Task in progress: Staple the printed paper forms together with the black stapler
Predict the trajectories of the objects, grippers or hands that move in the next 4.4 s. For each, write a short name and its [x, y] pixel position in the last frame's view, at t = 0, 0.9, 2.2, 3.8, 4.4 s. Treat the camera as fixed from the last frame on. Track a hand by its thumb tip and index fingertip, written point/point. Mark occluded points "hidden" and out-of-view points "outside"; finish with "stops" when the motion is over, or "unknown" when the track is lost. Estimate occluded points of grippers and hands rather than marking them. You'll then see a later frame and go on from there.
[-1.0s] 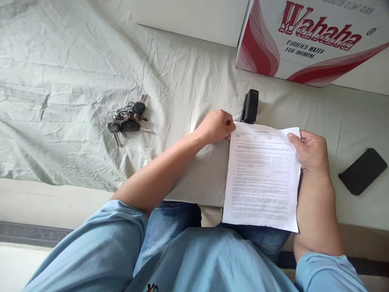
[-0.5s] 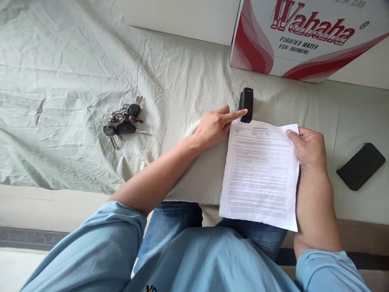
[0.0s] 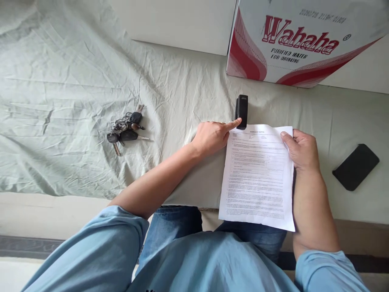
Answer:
stack of printed paper forms: [258, 175] [258, 160] [256, 154] [249, 154] [247, 94]
black stapler: [242, 111] [246, 99] stops
left hand: [223, 129]/[237, 119] [241, 133]/[220, 135] [236, 121]/[218, 127] [235, 118]/[226, 131] [194, 83]/[207, 88]
right hand: [278, 132]/[279, 135] [296, 125]/[293, 125] [283, 127]/[290, 126] [291, 126]/[290, 131] [276, 135]/[290, 119]

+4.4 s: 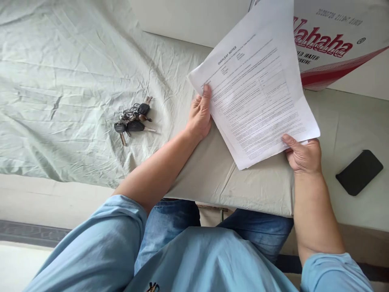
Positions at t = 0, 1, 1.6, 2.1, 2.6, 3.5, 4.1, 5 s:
stack of printed paper forms: [255, 93] [278, 105] [277, 110] [258, 185] [250, 176] [265, 177] [263, 176] [261, 155]
black stapler: [256, 98] [256, 98] [256, 98] [256, 98] [256, 98] [254, 108] [252, 112] [254, 98]
left hand: [204, 80]/[216, 86] [221, 119]/[214, 108] [224, 101]/[218, 111] [249, 155]/[239, 152] [229, 123]/[235, 126] [240, 122]/[259, 121] [237, 124]/[257, 123] [253, 118]/[234, 123]
right hand: [282, 136]/[296, 122] [289, 145]/[310, 120] [284, 163]/[287, 150] [284, 148]/[281, 135] [268, 132]/[270, 136] [280, 129]/[279, 134] [284, 136]/[284, 138] [294, 131]/[294, 133]

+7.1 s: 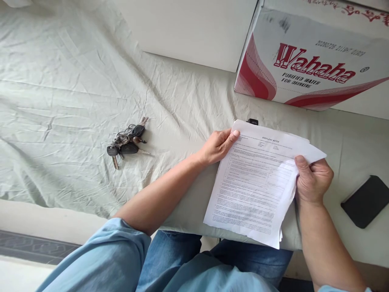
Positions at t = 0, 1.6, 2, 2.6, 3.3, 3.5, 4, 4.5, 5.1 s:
stack of printed paper forms: [255, 182] [252, 182] [252, 181] [254, 181] [266, 151] [286, 144] [309, 158] [324, 172] [279, 180]
left hand: [247, 131]/[228, 145] [247, 138]/[232, 146] [246, 137]/[232, 146] [252, 142]/[228, 148] [229, 114]/[230, 127] [232, 121]/[227, 121] [236, 148]/[232, 144] [232, 153]/[233, 149] [248, 161]/[223, 158]
right hand: [294, 155]/[296, 156] [300, 153]/[305, 154] [299, 154]/[302, 150] [299, 152]/[298, 162] [286, 191]/[287, 185] [316, 191]/[322, 185] [318, 194]/[335, 175] [309, 179]/[321, 166] [322, 214]/[311, 198]

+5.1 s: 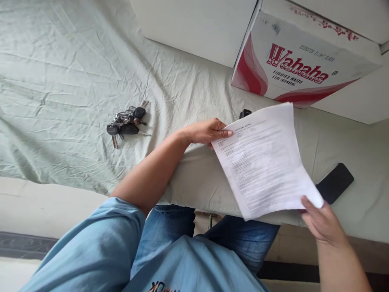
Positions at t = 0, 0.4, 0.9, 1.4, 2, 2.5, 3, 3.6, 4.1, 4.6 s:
stack of printed paper forms: [266, 162] [251, 189] [252, 189] [249, 186] [266, 193] [245, 165] [251, 162] [252, 164] [253, 167] [249, 170]
black stapler: [246, 114] [246, 114] [246, 114] [243, 125] [242, 126] [247, 110] stops
left hand: [241, 141]/[219, 142] [236, 159]/[224, 159] [229, 139]/[232, 138] [227, 136]/[242, 138] [233, 128]/[236, 129] [241, 133]/[230, 134] [234, 119]/[226, 133] [234, 114]/[224, 132] [238, 120]/[231, 134] unknown
right hand: [299, 190]/[291, 180] [274, 156]/[270, 153] [269, 152]/[269, 156] [271, 152]/[269, 157] [290, 175]/[291, 173] [273, 145]/[276, 144] [282, 144]/[285, 145] stops

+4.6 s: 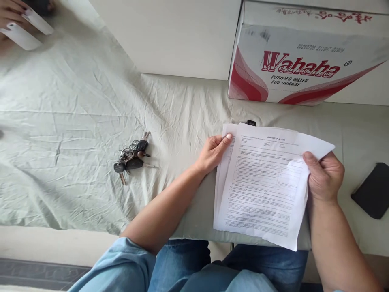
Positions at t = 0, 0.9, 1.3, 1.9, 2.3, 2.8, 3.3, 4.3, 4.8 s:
stack of printed paper forms: [264, 185] [259, 180] [259, 178] [260, 178] [263, 178] [260, 178] [259, 161] [302, 153] [304, 151]
right hand: [302, 152]/[304, 148] [303, 150]/[310, 146] [291, 152]/[297, 153] [295, 153]/[300, 153] [302, 150]/[309, 153] [300, 151]/[306, 155] [289, 164]/[286, 155] unknown

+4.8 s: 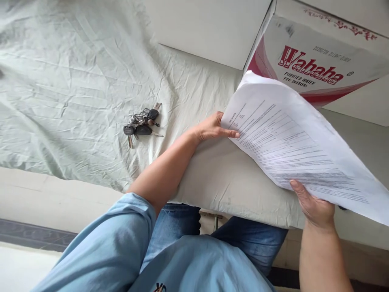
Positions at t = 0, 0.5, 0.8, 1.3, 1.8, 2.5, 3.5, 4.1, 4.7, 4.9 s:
stack of printed paper forms: [298, 142] [268, 162] [254, 188] [251, 192] [255, 193] [256, 193] [255, 176] [266, 161] stops
black stapler: [257, 110] [257, 110] [257, 110] [257, 110] [257, 110] [251, 126] [253, 118] hidden hidden hidden
left hand: [240, 139]/[239, 131] [242, 135]/[222, 134] [242, 153]/[232, 152] [239, 153]/[236, 153] [232, 135]/[239, 132] [232, 133]/[246, 138] [249, 137]/[235, 137] [250, 122]/[233, 131] [244, 113]/[226, 123] [242, 111]/[225, 122]
right hand: [283, 178]/[295, 164] [275, 210]/[268, 202] [303, 196]/[298, 173] [269, 148]/[266, 154] [277, 151]/[275, 156] [279, 150]/[278, 156] [292, 144]/[291, 146] [293, 143]/[297, 143] [299, 143]/[305, 144] [300, 143]/[306, 143]

